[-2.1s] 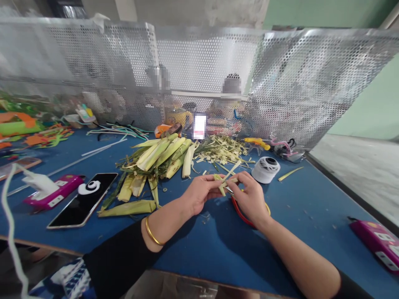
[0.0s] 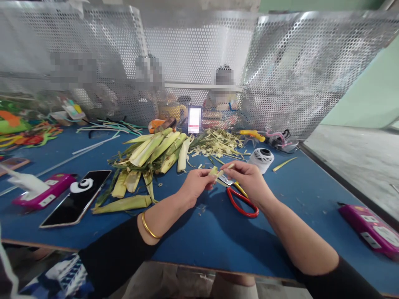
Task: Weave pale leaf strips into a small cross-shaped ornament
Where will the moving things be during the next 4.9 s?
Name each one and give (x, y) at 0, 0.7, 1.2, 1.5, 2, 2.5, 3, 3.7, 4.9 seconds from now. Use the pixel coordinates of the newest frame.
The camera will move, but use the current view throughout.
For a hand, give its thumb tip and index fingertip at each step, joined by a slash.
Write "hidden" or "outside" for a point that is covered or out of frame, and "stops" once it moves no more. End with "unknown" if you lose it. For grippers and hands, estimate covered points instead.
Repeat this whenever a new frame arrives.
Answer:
woven pale leaf-strip ornament: (214, 174) (217, 177) (220, 180) (219, 178) (223, 188) (226, 190) (220, 181) (221, 182) (211, 170)
left hand: (221, 176)/(221, 176) (221, 179)/(223, 177) (219, 182)/(224, 181) (219, 181)/(223, 181) (222, 189)/(223, 195) (232, 191)/(226, 198) (224, 185)/(222, 191) (227, 183)/(222, 186) (215, 169)/(217, 173)
right hand: (224, 170)/(223, 172) (222, 177)/(223, 182) (222, 179)/(218, 179) (222, 181)/(220, 174) (221, 176)/(222, 181) (224, 171)/(225, 177) (222, 170)/(226, 180) (231, 165)/(229, 167) (213, 190)/(220, 195)

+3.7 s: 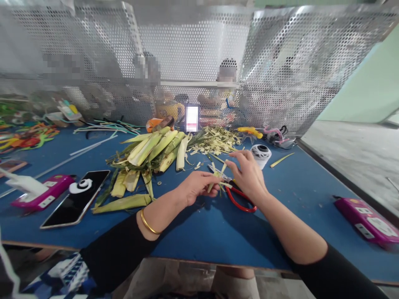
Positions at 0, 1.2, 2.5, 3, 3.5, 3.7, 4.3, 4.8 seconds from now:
woven pale leaf-strip ornament: (219, 179) (209, 167) (217, 175) (219, 179) (220, 187) (214, 175) (212, 167) (210, 169)
left hand: (225, 179)/(221, 183) (213, 167)/(215, 170) (223, 171)/(217, 180) (226, 182)/(220, 189) (226, 186)/(226, 193) (220, 170)/(220, 178) (217, 171)/(217, 173) (215, 168)/(214, 169)
right hand: (229, 162)/(227, 164) (211, 187)/(218, 192) (219, 165)/(222, 172) (220, 168)/(221, 170) (222, 167)/(222, 173) (228, 163)/(225, 165) (210, 182)/(215, 194) (217, 172)/(220, 178)

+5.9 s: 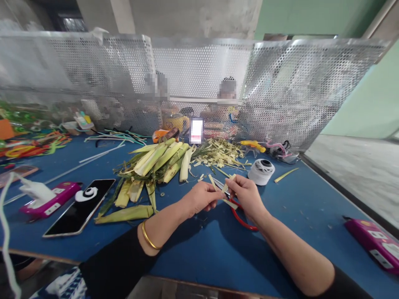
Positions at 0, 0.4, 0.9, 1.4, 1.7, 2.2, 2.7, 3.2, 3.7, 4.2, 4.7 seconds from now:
woven pale leaf-strip ornament: (223, 192) (216, 182) (215, 179) (213, 182) (214, 180) (215, 183) (224, 192) (215, 185) (215, 180) (211, 179) (227, 185)
left hand: (229, 195)/(222, 203) (223, 183)/(224, 183) (222, 184)/(222, 182) (217, 182)/(219, 181) (219, 182)/(216, 186) (219, 176)/(218, 188) (230, 193)/(219, 203) (222, 182)/(221, 189) (222, 182)/(218, 181) (221, 182)/(213, 179) (222, 205)/(228, 185)
right hand: (223, 179)/(230, 191) (230, 176)/(231, 179) (213, 195)/(217, 208) (223, 181)/(222, 180) (221, 187)/(222, 196) (227, 174)/(225, 190) (224, 179)/(228, 188) (222, 186)/(226, 194) (219, 187)/(221, 194) (219, 185)/(222, 197) (228, 176)/(231, 182)

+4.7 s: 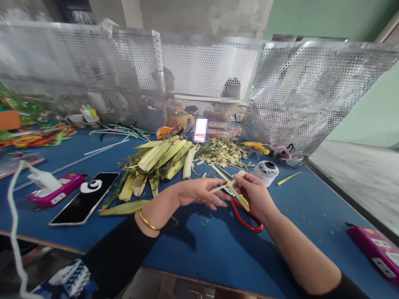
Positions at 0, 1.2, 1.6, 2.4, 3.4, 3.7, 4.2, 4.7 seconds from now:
woven pale leaf-strip ornament: (230, 184) (230, 219) (222, 193) (221, 180) (216, 179) (221, 183) (223, 185) (219, 179)
left hand: (226, 204)/(232, 185) (239, 213)/(233, 224) (226, 191)/(227, 196) (230, 188)/(228, 187) (220, 180)/(216, 179) (225, 187)/(226, 184) (232, 191)/(229, 191) (222, 184)/(220, 184)
right hand: (232, 176)/(235, 182) (223, 187)/(224, 192) (227, 186)/(226, 191) (222, 190)/(219, 195) (225, 190)/(213, 185) (225, 184)/(224, 188) (226, 184)/(230, 191) (230, 179)/(229, 182)

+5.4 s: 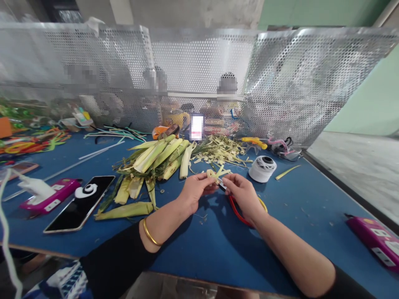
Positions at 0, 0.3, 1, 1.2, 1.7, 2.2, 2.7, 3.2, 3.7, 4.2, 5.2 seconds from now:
woven pale leaf-strip ornament: (215, 175) (221, 176) (219, 181) (219, 181) (219, 182) (220, 185) (221, 188) (224, 194) (226, 193) (225, 191) (214, 179)
left hand: (219, 179)/(218, 178) (218, 182)/(219, 182) (224, 184)/(225, 181) (224, 183)/(226, 181) (221, 187)/(223, 183) (221, 188)/(225, 187) (219, 191)/(222, 194) (217, 196)/(220, 202) (230, 198)/(227, 201) (229, 199)/(224, 205) (223, 186)/(219, 189)
right hand: (221, 178)/(222, 184) (225, 176)/(229, 181) (221, 181)/(223, 179) (221, 180)/(221, 182) (223, 183)/(224, 186) (225, 186)/(225, 185) (222, 187)/(221, 186) (224, 185)/(226, 191) (224, 181)/(226, 187) (220, 180)/(225, 188) (213, 197)/(212, 198)

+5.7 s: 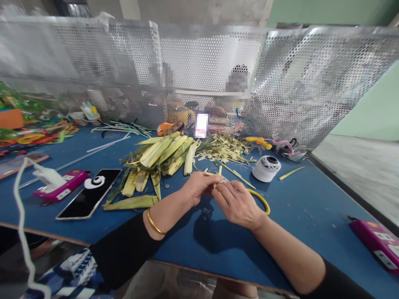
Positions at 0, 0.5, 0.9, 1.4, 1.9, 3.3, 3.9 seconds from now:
woven pale leaf-strip ornament: (218, 179) (216, 179) (218, 181) (223, 183) (226, 189) (224, 180) (229, 191)
left hand: (226, 179)/(222, 183) (227, 175)/(223, 179) (226, 177)/(224, 183) (226, 181)/(225, 185) (232, 186)/(229, 193) (227, 179)/(226, 182) (235, 189)/(225, 199)
right hand: (216, 197)/(213, 194) (223, 184)/(222, 181) (223, 183)/(229, 193) (227, 176)/(228, 185) (230, 174)/(232, 182) (226, 176)/(229, 184) (224, 180)/(226, 186)

